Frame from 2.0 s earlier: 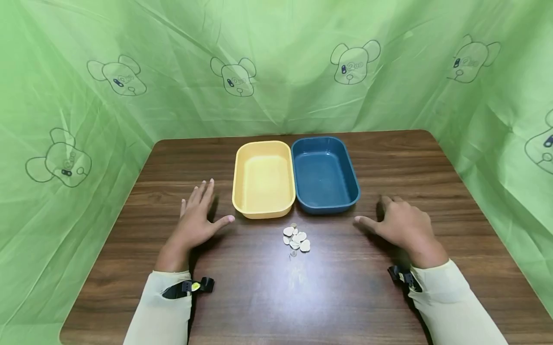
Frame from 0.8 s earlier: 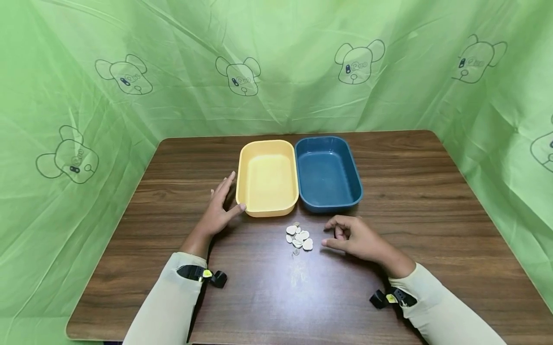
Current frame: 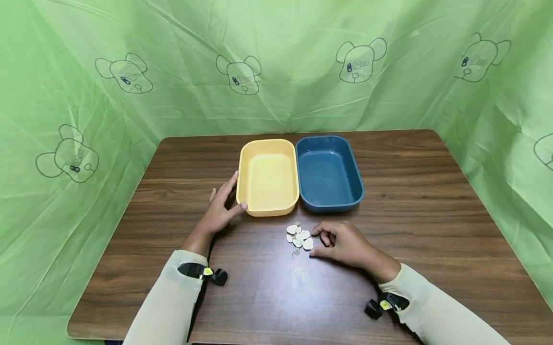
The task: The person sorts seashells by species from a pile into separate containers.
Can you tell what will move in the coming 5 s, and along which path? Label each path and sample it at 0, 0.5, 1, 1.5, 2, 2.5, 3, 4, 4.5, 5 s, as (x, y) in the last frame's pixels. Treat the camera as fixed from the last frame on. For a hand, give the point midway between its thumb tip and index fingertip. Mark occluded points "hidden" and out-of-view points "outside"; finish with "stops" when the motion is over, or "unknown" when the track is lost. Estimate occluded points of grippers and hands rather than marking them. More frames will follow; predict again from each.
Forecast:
white seashell: (308, 243) (308, 244) (308, 244) (312, 241) (314, 231) (322, 218) (332, 207) hidden hidden hidden
right hand: (310, 247) (309, 249) (309, 247) (312, 248) (315, 237) (322, 223) (331, 211) (347, 194) (343, 197) (328, 211)

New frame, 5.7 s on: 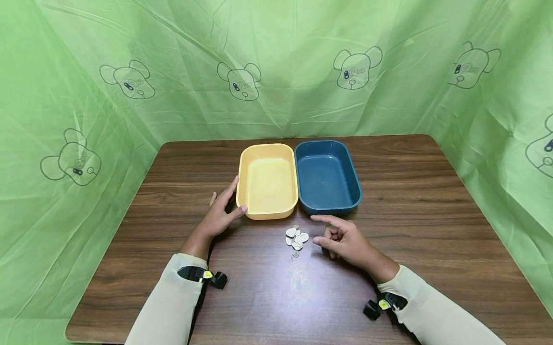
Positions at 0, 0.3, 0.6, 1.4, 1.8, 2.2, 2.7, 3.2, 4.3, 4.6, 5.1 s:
white seashell: (304, 237) (304, 237) (304, 237) (304, 237) (305, 237) (305, 236) (306, 233) (308, 232) (326, 208) (331, 203) (323, 208)
right hand: (313, 232) (309, 234) (308, 237) (303, 240) (303, 241) (303, 240) (304, 239) (305, 237) (323, 212) (329, 205) (333, 200)

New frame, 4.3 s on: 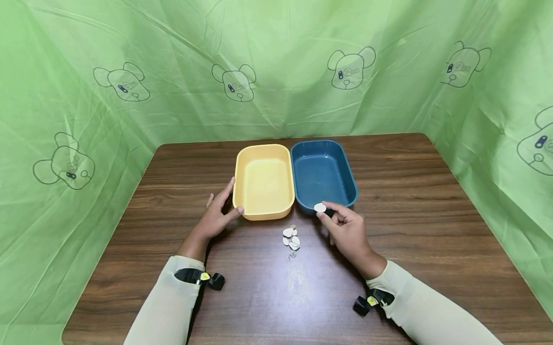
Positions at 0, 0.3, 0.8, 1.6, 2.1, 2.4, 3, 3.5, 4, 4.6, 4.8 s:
right hand: (319, 211) (325, 205) (329, 199) (316, 212) (302, 234) (300, 240) (298, 244) stops

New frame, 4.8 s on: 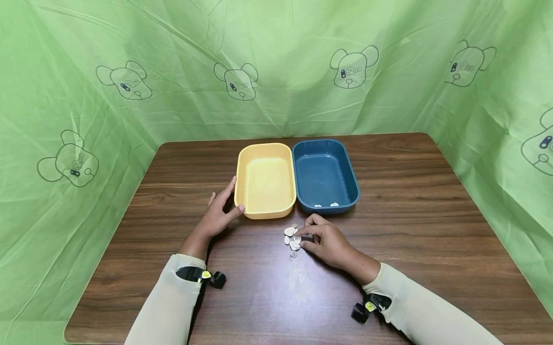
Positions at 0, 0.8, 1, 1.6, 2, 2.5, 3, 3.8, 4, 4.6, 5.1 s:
white seashell: (296, 241) (298, 241) (298, 239) (301, 235) (303, 236) (307, 225) (317, 216) (331, 202) stops
right hand: (297, 243) (296, 244) (296, 242) (300, 241) (301, 242) (306, 231) (316, 220) (329, 206) (332, 203) (338, 194) (335, 196)

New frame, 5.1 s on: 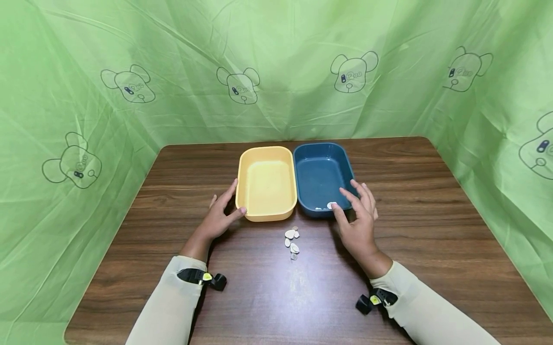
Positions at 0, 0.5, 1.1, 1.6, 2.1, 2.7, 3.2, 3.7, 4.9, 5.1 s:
right hand: (336, 199) (332, 204) (323, 218) (308, 240) (299, 247) (294, 239) stops

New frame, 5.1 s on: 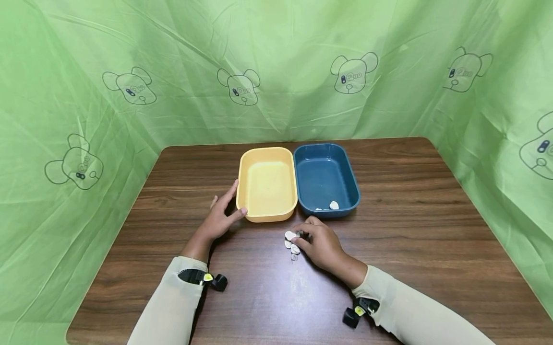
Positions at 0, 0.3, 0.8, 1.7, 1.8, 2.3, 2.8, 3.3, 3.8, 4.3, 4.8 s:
white seashell: (289, 236) (291, 235) (293, 232) (301, 219) (303, 217) (310, 209) (317, 205) (323, 200) (318, 204) stops
right hand: (291, 239) (291, 239) (294, 237) (301, 223) (303, 222) (310, 213) (317, 208) (323, 202) (323, 201) (319, 204) (309, 217)

